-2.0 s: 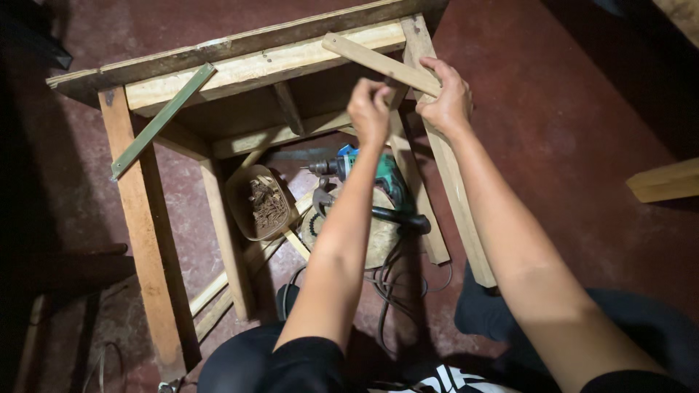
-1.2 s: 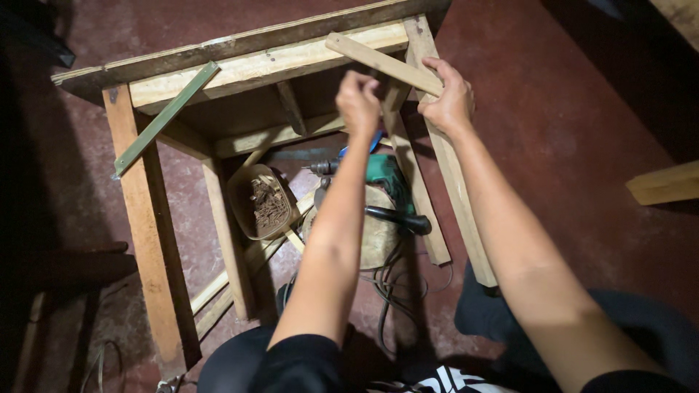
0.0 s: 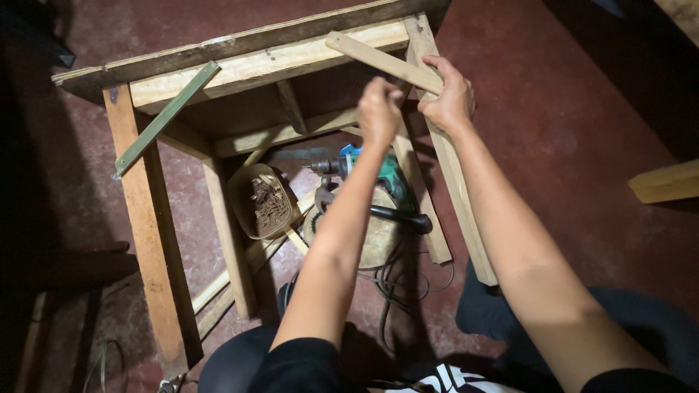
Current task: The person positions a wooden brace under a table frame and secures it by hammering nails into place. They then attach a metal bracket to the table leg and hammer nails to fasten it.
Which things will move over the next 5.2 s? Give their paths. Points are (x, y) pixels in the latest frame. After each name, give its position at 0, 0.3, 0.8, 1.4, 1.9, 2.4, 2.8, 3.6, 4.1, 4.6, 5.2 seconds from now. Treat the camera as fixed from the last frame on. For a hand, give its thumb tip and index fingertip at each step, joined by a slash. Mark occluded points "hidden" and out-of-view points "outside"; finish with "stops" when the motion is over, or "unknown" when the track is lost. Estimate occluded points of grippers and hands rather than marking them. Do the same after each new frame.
long metal nail: (398, 85) (381, 78) (373, 71) (361, 69) (387, 96) (326, 103) (328, 99) (404, 89) (413, 82) (440, 85) (409, 73)
left hand: (393, 90)/(390, 91) (379, 83)/(371, 84) (373, 79)/(366, 80) (367, 75)/(363, 77) (386, 106)/(382, 106) (331, 109)/(332, 110) (335, 108)/(327, 106) (397, 96)/(392, 91) (337, 103)/(347, 110) (358, 101)/(343, 69) (325, 88)/(335, 47)
right hand: (424, 104)/(428, 59) (425, 105)/(428, 60) (423, 104)/(427, 58) (422, 105)/(426, 59) (423, 108)/(426, 64) (439, 90)/(446, 68) (432, 112)/(444, 79) (402, 91)/(402, 95) (413, 85)/(417, 80) (442, 91)/(443, 79) (410, 75)/(409, 69)

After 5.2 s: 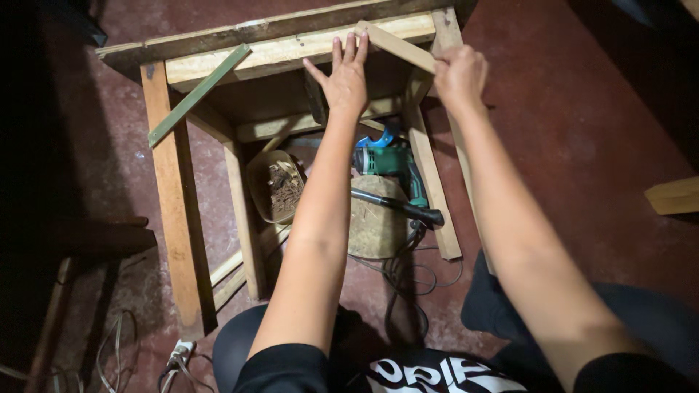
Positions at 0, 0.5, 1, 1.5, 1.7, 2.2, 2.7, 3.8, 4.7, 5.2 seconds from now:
long metal nail: (438, 60) (424, 50) (455, 66) (400, 37) (409, 42) (429, 57) (460, 75) (292, 64) (294, 61) (265, 40)
left hand: (351, 73)/(364, 31) (352, 73)/(365, 34) (354, 81)/(368, 33) (356, 76)/(367, 32) (353, 79)/(367, 32) (360, 82)/(370, 33) (351, 85)/(352, 49) (245, 43)/(235, 48) (240, 46)/(240, 47) (221, 98)/(208, 67)
right hand: (440, 61)/(438, 56) (426, 52)/(423, 47) (459, 68)/(457, 60) (405, 39)/(405, 36) (414, 47)/(412, 42) (432, 60)/(428, 51) (462, 83)/(461, 71) (297, 77)/(292, 53) (298, 74)/(293, 52) (265, 49)/(258, 31)

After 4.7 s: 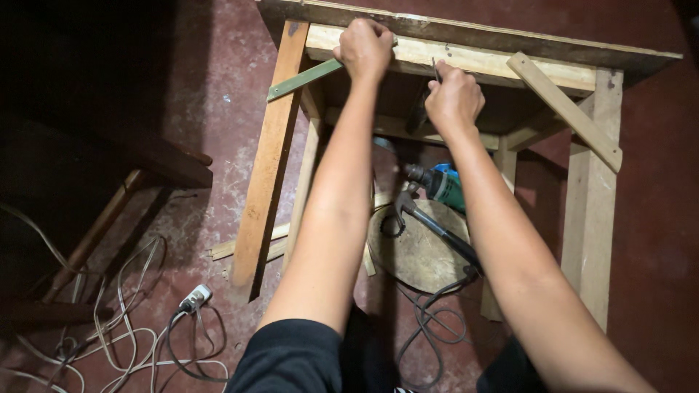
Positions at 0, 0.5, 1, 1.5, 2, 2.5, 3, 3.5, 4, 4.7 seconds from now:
long metal nail: (436, 70) (415, 40) (410, 32) (406, 38) (430, 37) (433, 42) (431, 46) (424, 55) (426, 58) (418, 55)
left hand: (385, 35)/(385, 37) (348, 77)/(353, 45) (355, 78)/(353, 46) (352, 79)/(351, 52) (360, 72)/(348, 61) (408, 47)/(397, 49) (399, 50)/(395, 51) (385, 57)/(381, 48) (383, 66)/(376, 49) (386, 65)/(376, 52)
right hand: (433, 84)/(438, 62) (411, 49)/(414, 30) (401, 39)/(405, 30) (398, 41)/(401, 34) (415, 51)/(413, 46) (419, 54)/(416, 51) (417, 56)/(416, 49) (414, 55)/(412, 45) (420, 62)/(424, 59) (403, 56)/(407, 51)

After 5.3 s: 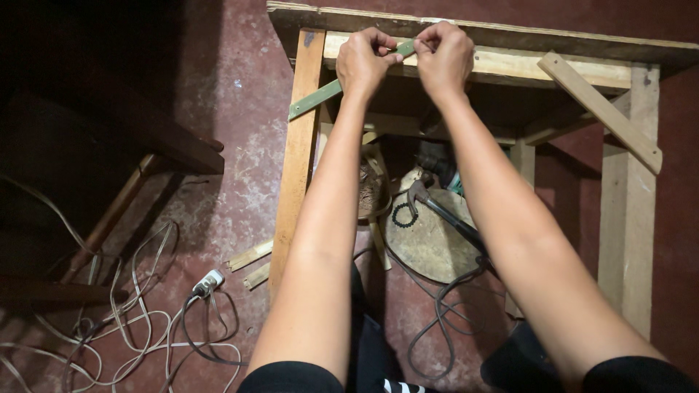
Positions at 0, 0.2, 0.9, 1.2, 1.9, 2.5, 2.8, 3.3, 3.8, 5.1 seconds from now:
claw hammer with black handle: (450, 218) (450, 218) (450, 218) (450, 218) (450, 218) (450, 218) (450, 218) (465, 231) (463, 222) (468, 85)
long metal nail: (424, 43) (420, 46) (433, 48) (434, 63) (467, 131) (449, 201) (432, 212) (432, 220) (431, 229) (431, 229)
left hand: (400, 58)/(390, 45) (400, 57)/(390, 46) (400, 58)/(392, 47) (397, 50)/(409, 34) (389, 71)/(413, 41) (414, 168)/(424, 142) (409, 189)/(416, 157) (405, 192)/(408, 155) (380, 108)/(377, 70) (377, 71)/(373, 62)
right hand: (419, 42)/(423, 42) (423, 40)/(424, 42) (436, 57)/(421, 40) (443, 58)/(431, 45) (465, 139)/(462, 129) (447, 199)/(444, 194) (431, 211)/(425, 205) (441, 218)/(451, 201) (439, 208)/(454, 209) (458, 82)/(467, 48)

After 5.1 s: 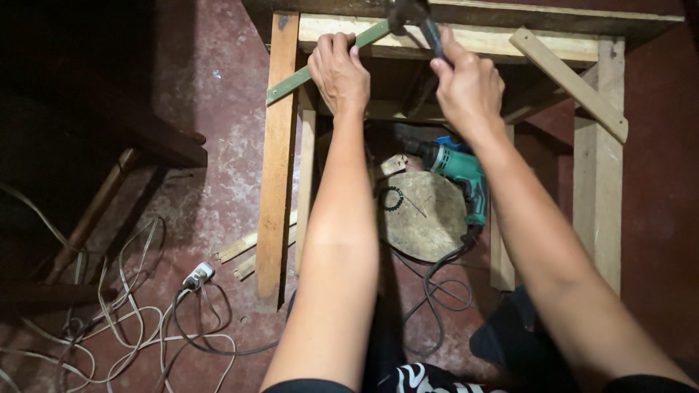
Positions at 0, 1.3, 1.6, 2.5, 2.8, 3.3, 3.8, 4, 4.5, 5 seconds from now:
claw hammer with black handle: (439, 49) (444, 41) (436, 44) (440, 38) (438, 43) (443, 37) (452, 31) (461, 48) (468, 88) (467, 88)
left hand: (354, 48)/(349, 39) (355, 45)/(350, 36) (356, 46)/(351, 36) (356, 49)/(345, 17) (343, 63)/(344, 15) (336, 69)/(338, 19) (344, 72)/(338, 20) (360, 46)/(359, 12) (394, 39)/(396, 15) (390, 37)/(381, 31)
right hand: (435, 55)/(443, 19) (439, 54)/(448, 15) (428, 54)/(433, 17) (434, 52)/(441, 13) (431, 57)/(435, 21) (439, 52)/(448, 18) (443, 44)/(455, 8) (452, 60)/(464, 35) (456, 100)/(468, 96) (455, 99)/(468, 92)

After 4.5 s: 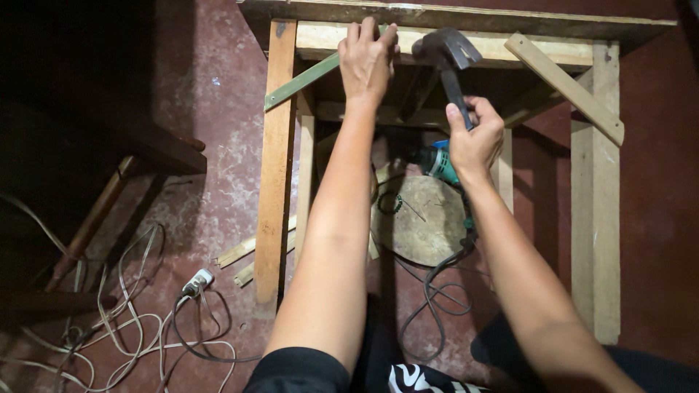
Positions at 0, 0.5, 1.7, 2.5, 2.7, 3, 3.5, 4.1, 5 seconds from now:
claw hammer with black handle: (455, 93) (455, 92) (500, 73) (496, 53) (485, 51) (487, 50) (493, 46) (508, 41) (467, 22)
left hand: (390, 49)/(392, 26) (387, 47)/(378, 41) (389, 32)/(379, 29) (386, 32)/(377, 29) (383, 31)/(376, 28) (384, 31)/(375, 28) (359, 19)/(356, 18) (365, 28)/(362, 22) (385, 25)/(380, 25)
right hand: (451, 107)/(463, 103) (449, 106)/(462, 99) (476, 78)/(487, 66) (471, 67)/(481, 52) (462, 63)/(473, 43) (472, 65)/(476, 4) (479, 60)/(475, 13) (475, 26)/(488, 7) (448, 37)/(468, 9)

